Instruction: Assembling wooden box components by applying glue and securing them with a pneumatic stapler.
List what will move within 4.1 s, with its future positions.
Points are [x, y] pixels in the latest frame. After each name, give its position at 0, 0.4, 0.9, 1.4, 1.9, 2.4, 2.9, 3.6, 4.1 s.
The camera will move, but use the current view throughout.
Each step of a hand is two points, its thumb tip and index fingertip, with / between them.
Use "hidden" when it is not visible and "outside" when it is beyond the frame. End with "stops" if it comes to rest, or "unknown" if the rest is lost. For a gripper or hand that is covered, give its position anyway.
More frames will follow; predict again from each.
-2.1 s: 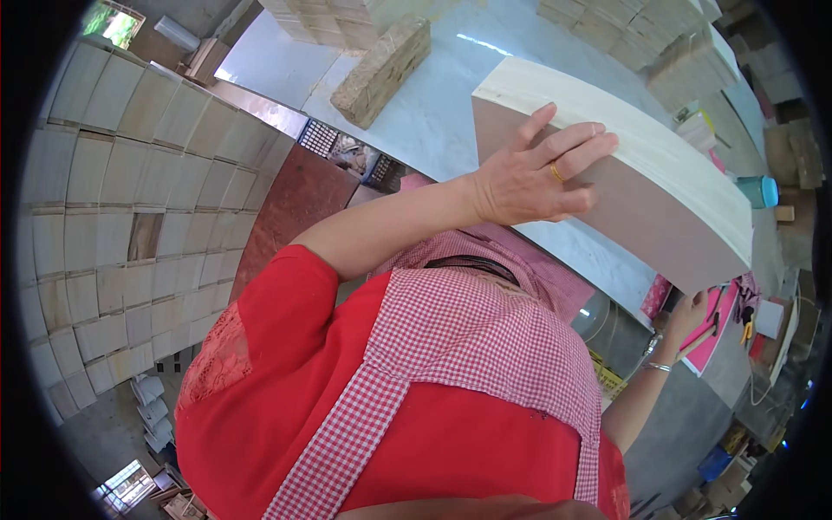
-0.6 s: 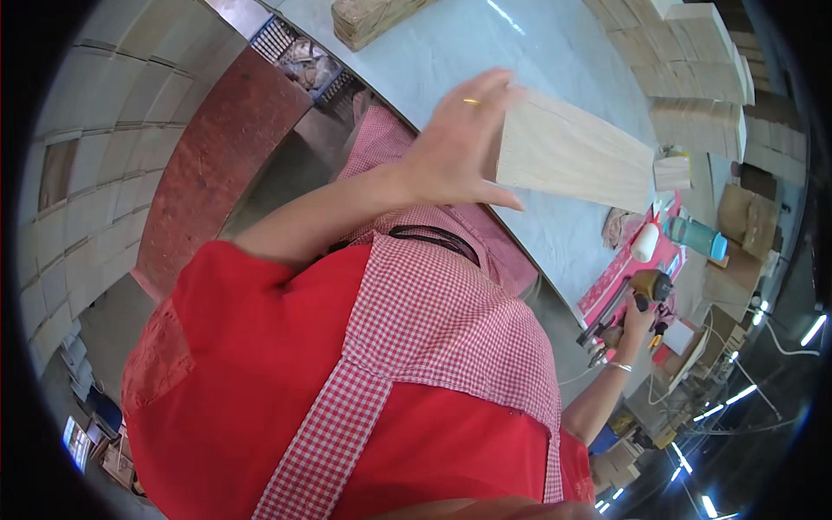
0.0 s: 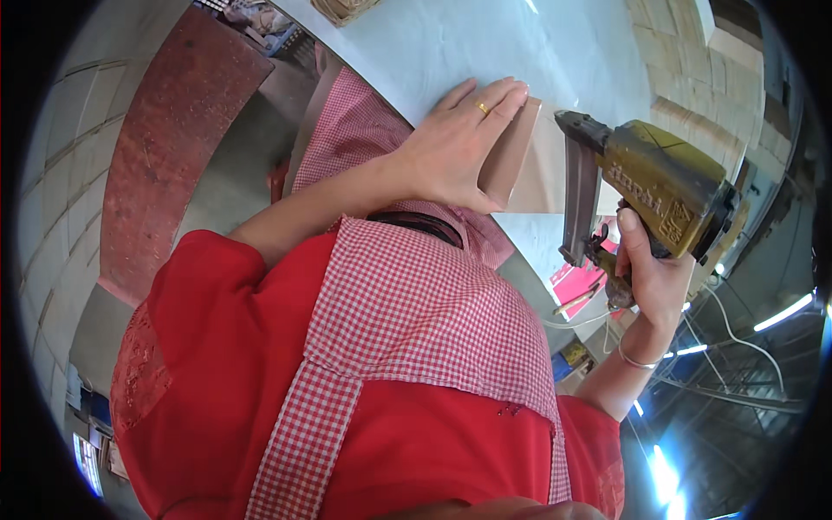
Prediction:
long pale wooden box: [536, 159] [535, 162] [536, 163] [558, 148] [552, 141] [550, 142] [553, 135] [574, 129] [589, 138]
gold and black pneumatic stapler: [650, 198] [646, 185] [647, 174] [685, 228] [681, 204] [680, 201] [684, 226] [583, 259] [581, 256]
left hand: [490, 197]/[520, 86] [491, 203]/[523, 92] [491, 205]/[515, 87] [592, 222]/[625, 166] [582, 200]/[613, 159] [580, 200]/[611, 161] [580, 190]/[612, 160] [554, 193]/[581, 193] [577, 175]/[629, 144]
right hand: [623, 211]/[628, 207] [618, 204]/[623, 201] [623, 197]/[631, 187] [673, 220]/[670, 229] [665, 198]/[660, 216] [664, 197]/[662, 207] [671, 214]/[666, 227] [563, 259]/[581, 262] [578, 283]/[581, 287]

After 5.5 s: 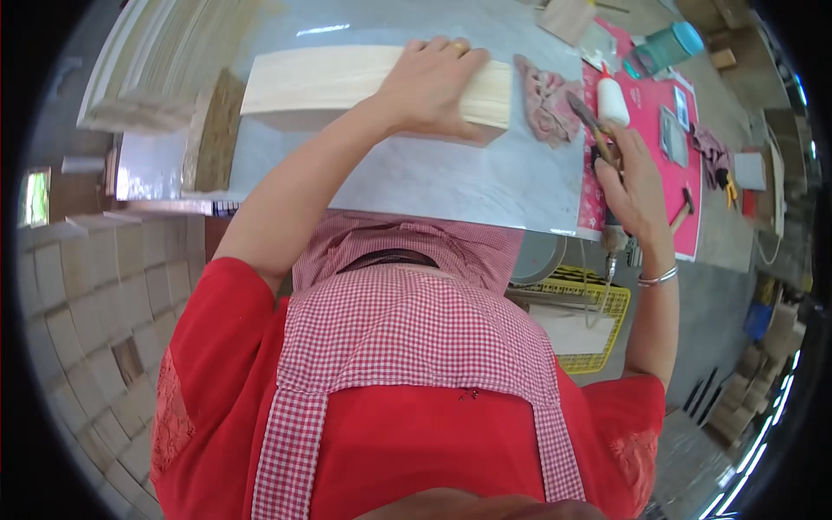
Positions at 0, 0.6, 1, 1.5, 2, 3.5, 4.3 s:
yellow-handled pliers: [595, 130] [544, 144] [540, 148] [535, 147] [530, 144] [549, 138] [542, 134]
left hand: [474, 126]/[482, 53] [482, 129]/[487, 59] [491, 127]/[481, 61] [488, 118]/[478, 56] [489, 124]/[488, 57] [503, 126]/[482, 51] [498, 124]/[478, 57]
right hand: [608, 161]/[614, 128] [579, 177]/[576, 139] [572, 183]/[576, 157] [565, 179]/[578, 164] [560, 174]/[580, 173] [573, 158]/[583, 144] [566, 154]/[573, 139]

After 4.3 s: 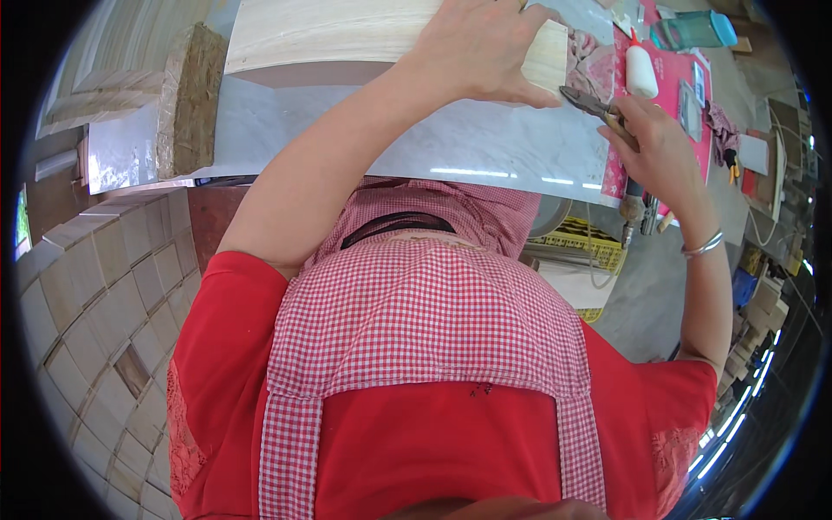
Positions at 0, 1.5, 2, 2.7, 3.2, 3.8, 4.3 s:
gold and black pneumatic stapler: [637, 198] [637, 198] [637, 198] [637, 198] [637, 198] [643, 145] [672, 149]
yellow-handled pliers: [605, 114] [607, 107] [619, 101] [603, 163] [579, 155] stops
left hand: [545, 88]/[528, 11] [553, 97]/[532, 15] [551, 98]/[531, 17] [520, 99]/[543, 93] [517, 103]/[544, 97] [519, 97]/[552, 89] [527, 94]/[555, 80]
right hand: [608, 128]/[617, 113] [607, 126]/[628, 132] [614, 112]/[625, 103] [583, 201]/[610, 161] [569, 179]/[594, 146] [622, 164]/[652, 155] [660, 172]/[667, 170]

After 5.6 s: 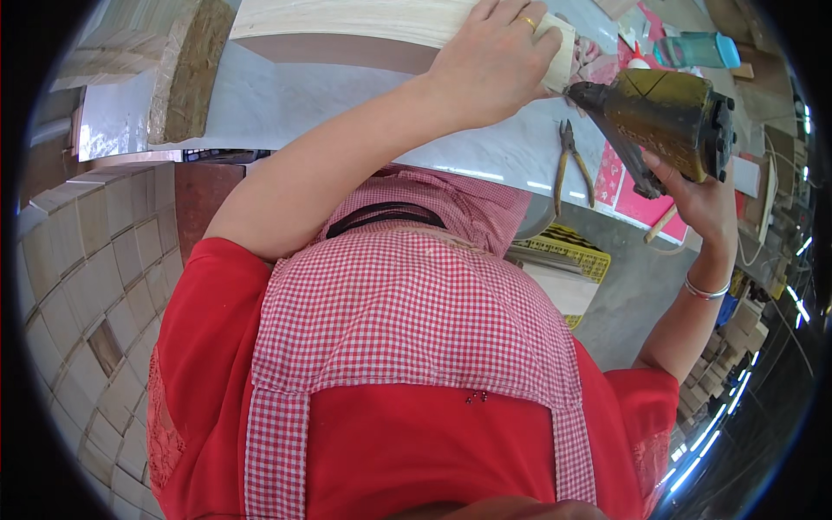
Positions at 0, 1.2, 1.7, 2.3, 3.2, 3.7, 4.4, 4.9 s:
long pale wooden box: [400, 29] [419, 29] [408, 23] [411, 19] [402, 20] [399, 18] [399, 21] [406, 20]
gold and black pneumatic stapler: [654, 127] [670, 173] [647, 163] stops
white glue bottle with red nozzle: [637, 62] [637, 62] [637, 62] [650, 85] [635, 166] [654, 151] [633, 77] [633, 77]
left hand: [551, 89]/[557, 27] [465, 70]/outside [500, 98]/[546, 76] [511, 85]/[536, 12] [526, 89]/[534, 3] [512, 82]/[534, 7] [511, 81]/[530, 7] [529, 90]/[532, 4]
right hand: [646, 160]/[661, 126] [652, 191]/[669, 175] [628, 177]/[653, 166] [631, 79]/[655, 87] [617, 172]/[650, 153] [647, 157]/[668, 152] [585, 104]/[593, 69] [547, 136]/[569, 89]

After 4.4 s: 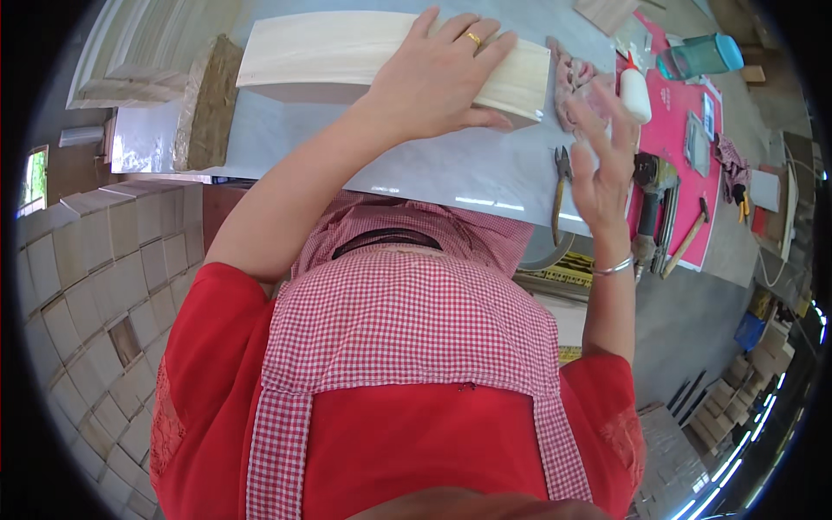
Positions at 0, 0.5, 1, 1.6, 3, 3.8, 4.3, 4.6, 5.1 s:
long pale wooden box: [390, 62] [394, 62] [393, 60] [391, 58] [337, 44] [335, 39] [318, 44] [310, 49] [302, 53]
yellow-handled pliers: [563, 177] [563, 177] [563, 177] [563, 177] [563, 177] [563, 177] [582, 190] [605, 205] [468, 193]
right hand: [575, 132]/[583, 94] [538, 167]/[556, 118] [530, 169]/[551, 115] [567, 172]/[587, 138] [605, 148]/[616, 142] [607, 165]/[624, 153] [580, 199]/[608, 190] [606, 201]/[613, 201] [498, 203]/[492, 202]

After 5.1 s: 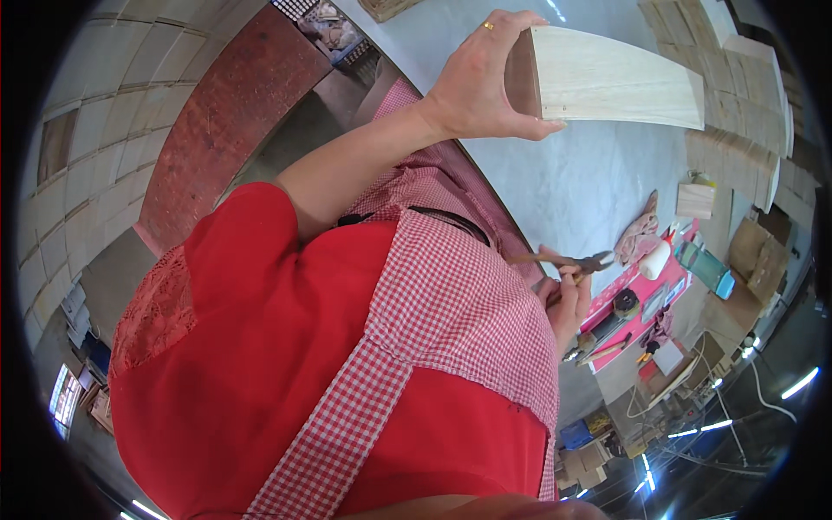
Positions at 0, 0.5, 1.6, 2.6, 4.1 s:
long pale wooden box: [608, 78] [608, 78] [605, 80] [604, 81] [585, 98]
yellow-handled pliers: [573, 263] [528, 233] [604, 153] [600, 158] [607, 123]
left hand: [552, 124]/[542, 25] [558, 123]/[548, 18] [563, 125]/[557, 19] [563, 131]/[558, 31] [538, 111]/[572, 18]
right hand: [563, 269]/[559, 265] [508, 245]/[507, 226] [628, 224]/[634, 161] [620, 227]/[633, 168] [609, 154]/[635, 149]

